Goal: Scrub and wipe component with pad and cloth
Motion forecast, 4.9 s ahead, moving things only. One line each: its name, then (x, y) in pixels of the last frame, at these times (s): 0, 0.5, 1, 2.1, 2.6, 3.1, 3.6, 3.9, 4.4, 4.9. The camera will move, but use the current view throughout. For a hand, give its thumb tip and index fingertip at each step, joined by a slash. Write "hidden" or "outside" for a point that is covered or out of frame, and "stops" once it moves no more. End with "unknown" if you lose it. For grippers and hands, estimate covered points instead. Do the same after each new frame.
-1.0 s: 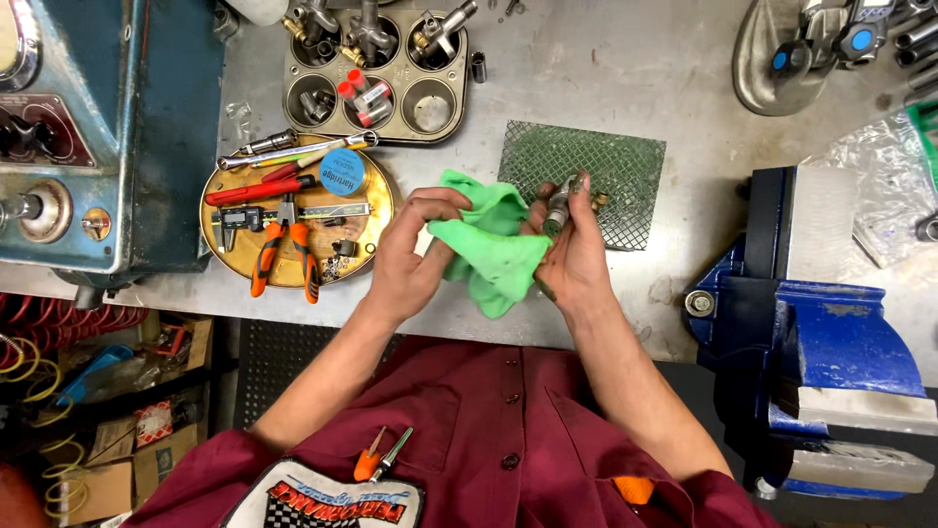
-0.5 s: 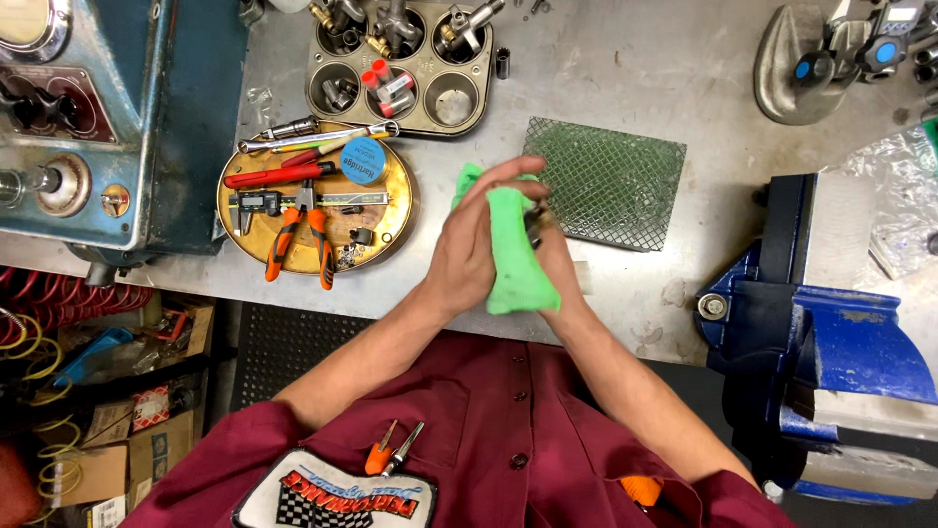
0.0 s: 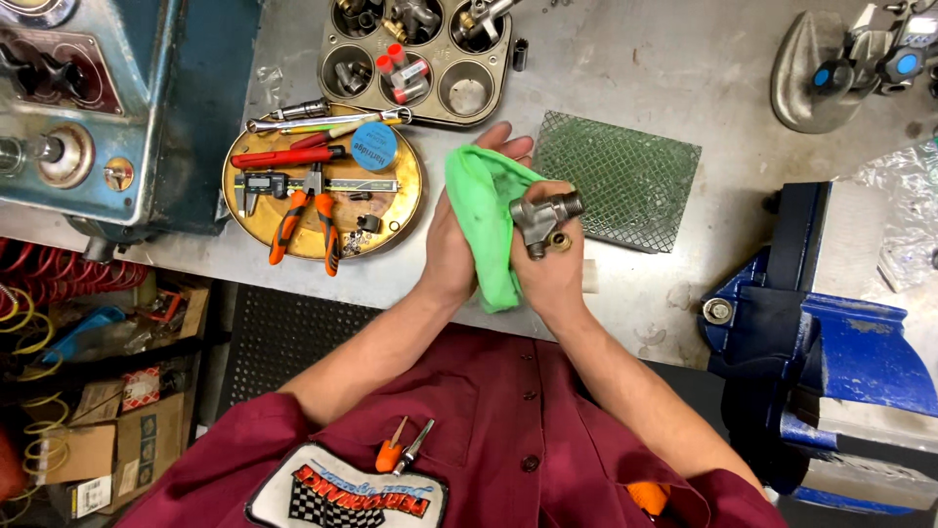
green cloth: (485, 220) (537, 253) (567, 278) (437, 193) (346, 121) (418, 142) (438, 137) (398, 109) (394, 165) (450, 148)
metal injector body: (544, 219) (567, 213) hidden hidden (452, 154) (493, 110) (466, 86) (449, 143) (461, 160) hidden
left hand: (474, 172)/(500, 131) (495, 183)/(520, 149) (561, 288)/(595, 257) (392, 164)/(426, 151) (318, 119)/(363, 111) (423, 203)/(446, 176) (437, 175)/(448, 136) (398, 112)/(410, 60) (364, 92)/(381, 83) (446, 144)/(460, 136)
right hand: (514, 221)/(527, 200) (536, 220)/(545, 202) (538, 205)/(531, 197) (479, 157)/(444, 180) (493, 136)/(440, 145) (534, 93)/(491, 104) (506, 79)/(446, 97) (490, 113)/(444, 113) (480, 131)/(420, 136) (453, 153)/(423, 194)

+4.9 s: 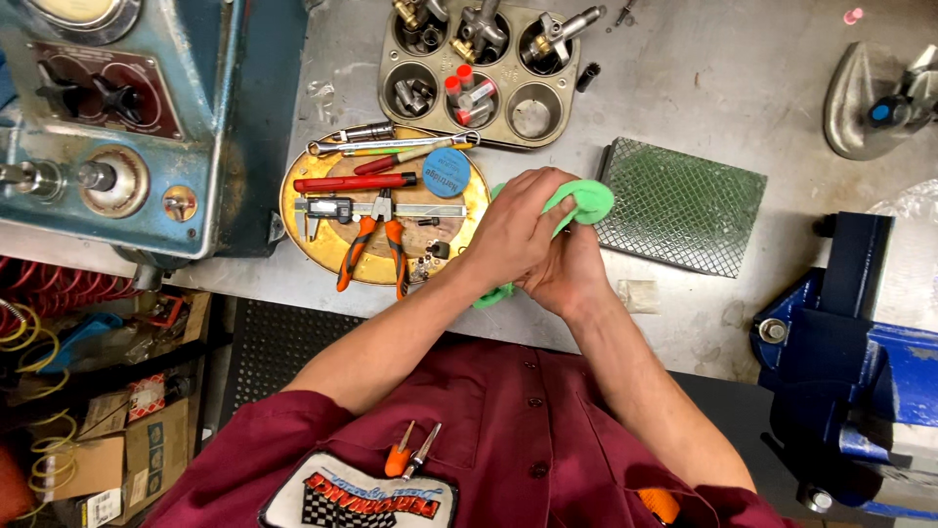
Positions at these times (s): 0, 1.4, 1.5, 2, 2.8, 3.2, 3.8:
green cloth: (575, 202) (551, 208) stops
metal injector body: hidden (518, 206) (523, 207) (550, 221) (549, 219) (539, 236) (539, 237)
small gray scrub pad: (638, 295) (638, 295) (625, 311) hidden hidden hidden hidden
left hand: (573, 200)/(582, 190) (524, 222)/(523, 196) (529, 224)/(527, 197) (557, 235)/(558, 212) (539, 244)/(540, 230) (539, 288)/(530, 259) (629, 257)/(647, 165)
right hand: (558, 199)/(527, 239) (675, 286)/(684, 298) (623, 289)/(630, 291) (647, 282)/(717, 282) (687, 286)/(761, 268) (688, 287)/(760, 265) (689, 273)/(770, 242)

